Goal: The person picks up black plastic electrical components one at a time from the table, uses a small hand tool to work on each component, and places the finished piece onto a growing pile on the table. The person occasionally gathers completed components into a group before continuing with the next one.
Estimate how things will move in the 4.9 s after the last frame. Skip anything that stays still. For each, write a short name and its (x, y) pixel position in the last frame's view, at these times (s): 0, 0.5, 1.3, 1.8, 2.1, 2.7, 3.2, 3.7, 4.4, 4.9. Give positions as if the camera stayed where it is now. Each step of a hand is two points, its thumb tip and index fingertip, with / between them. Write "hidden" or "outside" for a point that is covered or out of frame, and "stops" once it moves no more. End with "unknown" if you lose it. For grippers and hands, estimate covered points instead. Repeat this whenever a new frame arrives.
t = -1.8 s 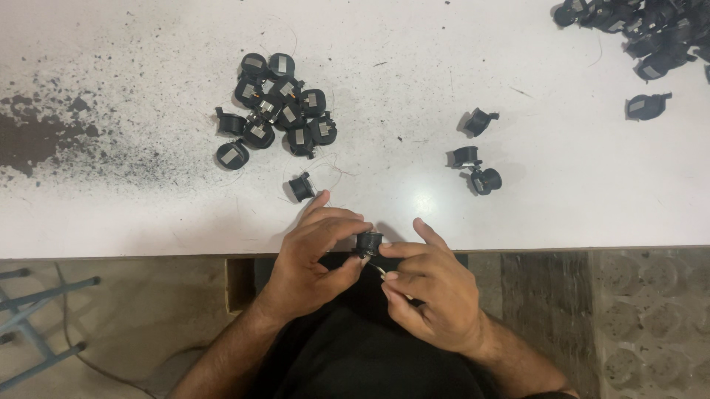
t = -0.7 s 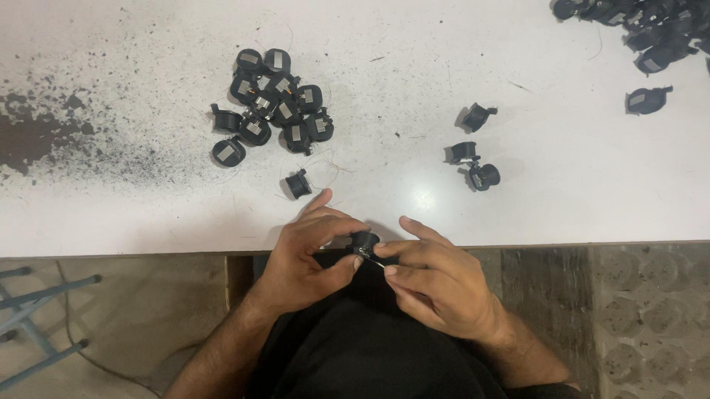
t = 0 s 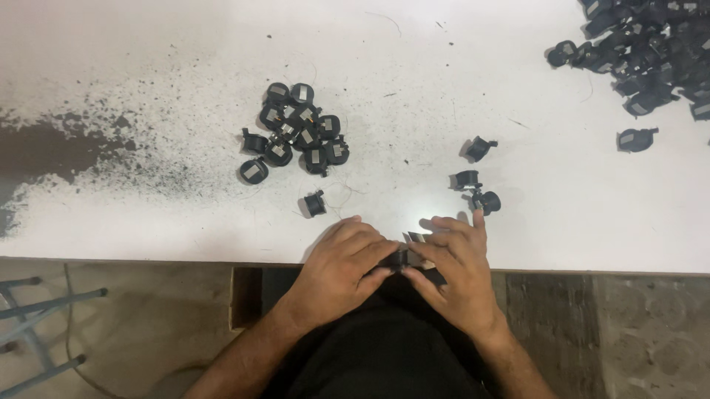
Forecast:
small craft knife: (415, 243) (463, 211) (315, 245) (430, 219) (389, 224) (401, 237) (391, 283) (389, 283) (378, 275) (381, 273)
black plastic coil component: (396, 257) (444, 204) (460, 192) stops
black plastic coil component: (315, 203) (313, 203) (179, 242) (362, 244) (373, 246) (371, 246) stops
left hand: (388, 275)/(394, 244) (333, 216)/(303, 194) (194, 250)/(169, 234) (363, 260)/(367, 232) (367, 264)/(372, 231) (359, 263)/(358, 254) (370, 265)/(368, 260) (366, 268)/(365, 266) (359, 259)/(357, 255) (358, 262)/(360, 255)
right hand: (405, 275)/(410, 245) (445, 225)/(459, 199) (313, 253)/(312, 239) (431, 238)/(427, 227) (376, 267)/(382, 232) (383, 271)/(389, 249) (379, 277)/(387, 272) (378, 278)/(383, 272) (376, 283)/(380, 282) (378, 274)/(381, 276)

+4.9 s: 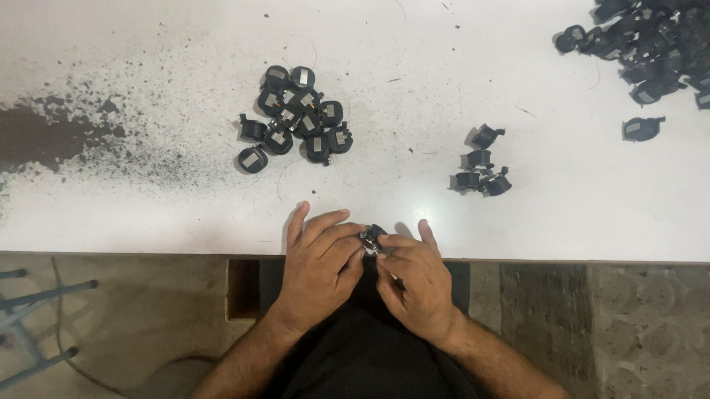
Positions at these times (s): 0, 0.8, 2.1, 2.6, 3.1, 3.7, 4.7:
small craft knife: (385, 264) (391, 223) (396, 220) (393, 274) (457, 210) (385, 209) (394, 216)
black plastic coil component: (373, 238) (377, 239) (378, 242) (381, 245) (453, 165) stops
black plastic coil component: (317, 149) (317, 149) (317, 149) (317, 149) (317, 149) (365, 232) (379, 237)
left hand: (361, 253)/(363, 246) (358, 249)/(355, 247) (357, 249)/(350, 246) (365, 259)/(358, 257) (323, 176)/(301, 142) (349, 224)/(352, 209) (342, 261)/(358, 253)
right hand: (382, 264)/(385, 266) (374, 256)/(385, 230) (383, 260)/(390, 234) (382, 271)/(389, 263) (451, 226)/(455, 218) (369, 251)/(374, 221) (377, 254)/(394, 234)

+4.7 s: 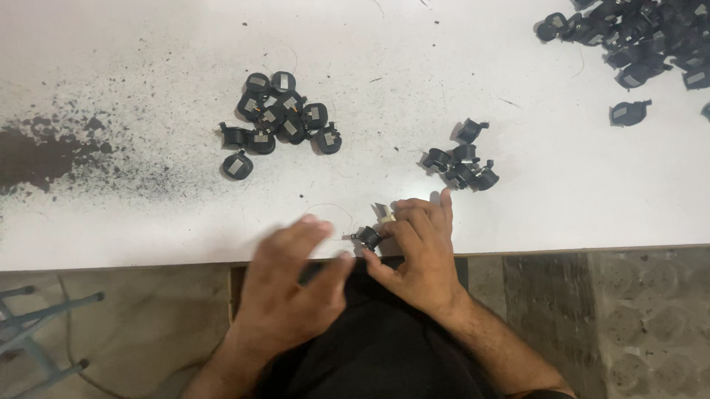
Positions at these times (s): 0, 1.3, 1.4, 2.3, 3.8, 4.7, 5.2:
small craft knife: (384, 215) (387, 271) (386, 270) (373, 263) (376, 229) (382, 218) (383, 275)
black plastic coil component: (368, 237) (364, 236) (364, 236) (362, 236) (357, 248) (363, 243) (368, 245)
left hand: (331, 263)/(345, 254) (355, 251)/(353, 250) (354, 252)/(353, 253) (352, 250)/(351, 244) (344, 245)/(343, 241) (345, 255)/(341, 251) (349, 258)/(347, 254)
right hand: (369, 254)/(384, 233) (376, 264)/(381, 261) (376, 265)/(380, 260) (372, 269)/(375, 271) (359, 264)/(365, 241) (369, 261)/(375, 237) (373, 273)/(378, 267)

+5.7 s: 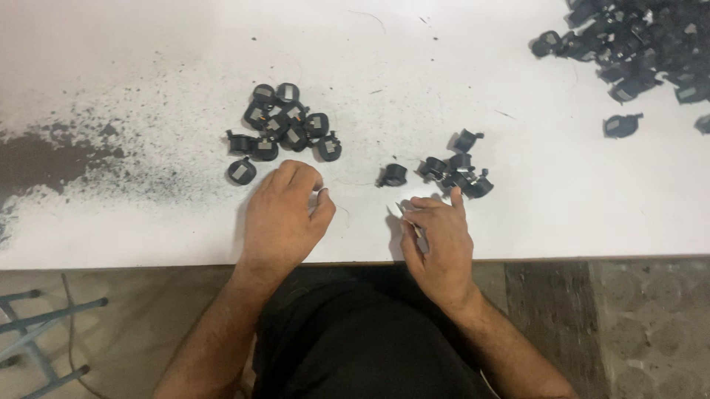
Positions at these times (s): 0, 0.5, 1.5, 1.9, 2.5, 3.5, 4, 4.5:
small craft knife: (408, 219) (405, 134) (405, 245) (404, 241) (419, 214) (396, 218) (395, 266) (391, 266)
black plastic coil component: (394, 175) (382, 162) (391, 219) (391, 219) (436, 185) stops
black plastic coil component: (328, 147) (328, 147) (328, 147) (328, 147) (328, 147) (378, 235) stops
left hand: (324, 197)/(316, 187) (385, 183)/(364, 168) (379, 236)/(377, 230) (382, 235)/(378, 232) (344, 158)/(303, 142) (365, 247)/(369, 231) (361, 252)/(358, 245) (366, 250)/(365, 250)
right hand: (411, 226)/(413, 218) (417, 154)/(411, 142) (396, 245)/(400, 238) (397, 246)/(402, 239) (420, 233)/(413, 226) (375, 253)/(387, 232) (390, 264)/(393, 256) (383, 264)/(387, 257)

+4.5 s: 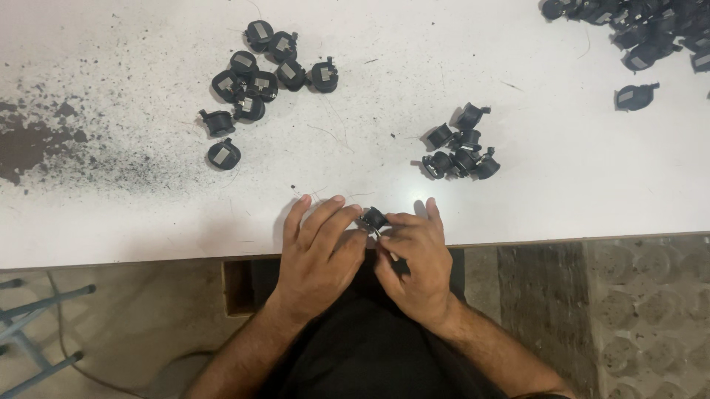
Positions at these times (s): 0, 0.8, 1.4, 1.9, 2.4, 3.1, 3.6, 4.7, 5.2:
small craft knife: (389, 252) (377, 250) (376, 239) (392, 202) (393, 207) (390, 207) (396, 204) (456, 201) (385, 207)
black plastic coil component: (373, 219) (368, 224) (369, 223) (374, 225) (373, 227) (371, 230) (372, 230) (415, 180) (406, 179)
black plastic coil component: (223, 155) (223, 155) (223, 155) (223, 155) (223, 155) (223, 155) (223, 155) (223, 155) (335, 234)
left hand: (363, 236)/(362, 236) (358, 236)/(356, 229) (354, 236)/(352, 228) (362, 219)/(360, 217) (352, 237)/(349, 232) (354, 234)/(351, 230) (355, 239)/(346, 238) (253, 166)/(207, 153) (328, 245)/(337, 230)
right hand: (381, 249)/(386, 243) (377, 252)/(381, 253) (378, 248)/(375, 245) (372, 240)/(380, 214) (375, 245)/(382, 219) (375, 248)/(380, 221) (380, 248)/(384, 219) (451, 214)/(455, 209) (376, 251)/(374, 221)

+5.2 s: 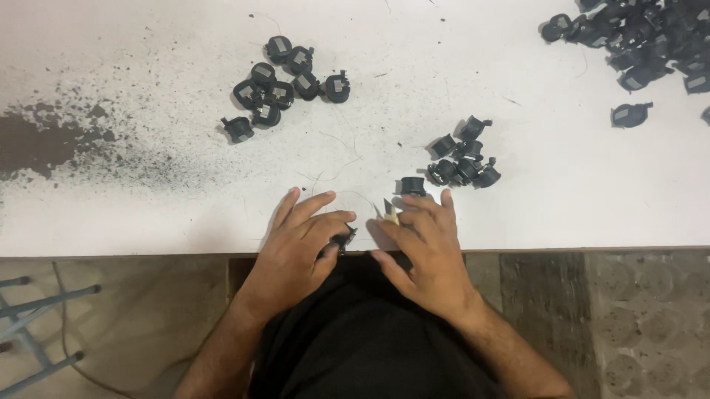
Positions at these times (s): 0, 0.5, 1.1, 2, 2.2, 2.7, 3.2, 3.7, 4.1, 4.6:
small craft knife: (390, 213) (368, 207) (402, 247) (389, 265) (390, 265) (378, 255) (401, 224) (387, 217) stops
black plastic coil component: (412, 186) (384, 167) stops
black plastic coil component: (342, 236) (350, 228) (369, 231) (370, 231) (369, 230) (366, 232) (366, 228) (365, 235) (368, 239) (371, 242)
left hand: (335, 247)/(345, 232) (359, 264)/(360, 240) (362, 247)/(358, 243) (365, 244)/(360, 241) (357, 245)/(355, 239) (356, 246)/(357, 240) (351, 231)/(346, 225) (353, 247)/(349, 229) (345, 247)/(346, 242) (355, 246)/(353, 239)
right hand: (381, 255)/(380, 225) (361, 247)/(367, 222) (398, 259)/(402, 251) (377, 260)/(382, 255) (378, 259)/(382, 256) (375, 259)/(378, 259) (392, 247)/(387, 234) (367, 251)/(380, 228) (368, 253)/(381, 234) (375, 260)/(382, 237)

